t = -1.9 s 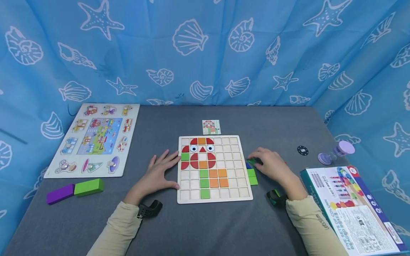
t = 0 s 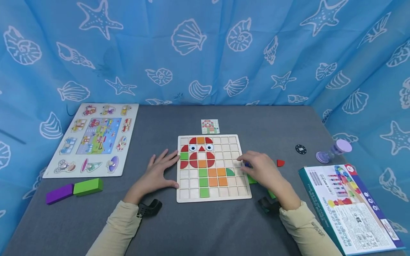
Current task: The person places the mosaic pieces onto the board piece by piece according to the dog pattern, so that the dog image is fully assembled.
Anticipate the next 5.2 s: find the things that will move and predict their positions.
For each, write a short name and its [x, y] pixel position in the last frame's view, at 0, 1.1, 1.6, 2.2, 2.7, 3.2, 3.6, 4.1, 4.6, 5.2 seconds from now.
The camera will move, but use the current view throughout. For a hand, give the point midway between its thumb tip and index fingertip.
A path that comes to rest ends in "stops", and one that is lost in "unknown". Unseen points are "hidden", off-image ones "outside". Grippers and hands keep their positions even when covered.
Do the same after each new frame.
light green square tile: hidden [250, 171] [234, 180] stops
light green square tile: [252, 180] [252, 180] [252, 180] [253, 180] [253, 182] [238, 189] [234, 190] stops
right hand: [243, 166] [256, 172] [241, 180] [250, 180] [257, 183] [242, 190] [237, 192] [237, 192] [271, 162] [270, 161]

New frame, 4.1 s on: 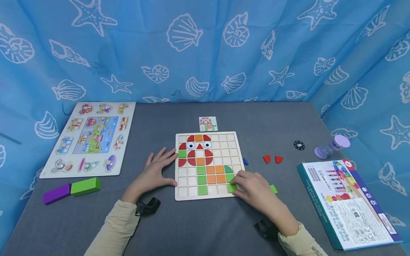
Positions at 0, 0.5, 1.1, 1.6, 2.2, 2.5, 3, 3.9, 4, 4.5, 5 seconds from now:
light green square tile: [273, 189] [273, 189] [273, 189] [273, 189] [273, 189] [273, 189] [273, 189] [273, 189] [270, 187] [264, 179] [223, 154]
red quarter-circle tile: [267, 159] [267, 158] [265, 158] [262, 158] [236, 144] [219, 143] [215, 144] stops
right hand: [235, 189] [269, 159] [268, 158] [264, 158] [237, 147] [220, 143] [216, 145] [272, 175] [274, 182] [269, 180] [229, 155]

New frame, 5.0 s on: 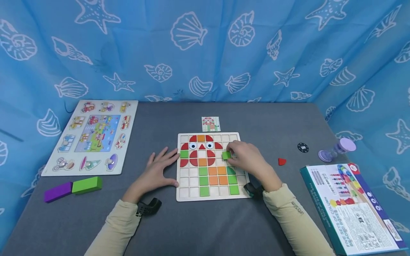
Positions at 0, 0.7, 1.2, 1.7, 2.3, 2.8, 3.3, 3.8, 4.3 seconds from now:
red quarter-circle tile: [282, 161] [282, 161] [281, 162] [280, 163] [275, 165] [231, 160] [220, 161] stops
right hand: [232, 157] [231, 153] [277, 161] [282, 164] [280, 167] [236, 163] [225, 163] [236, 159] [254, 165]

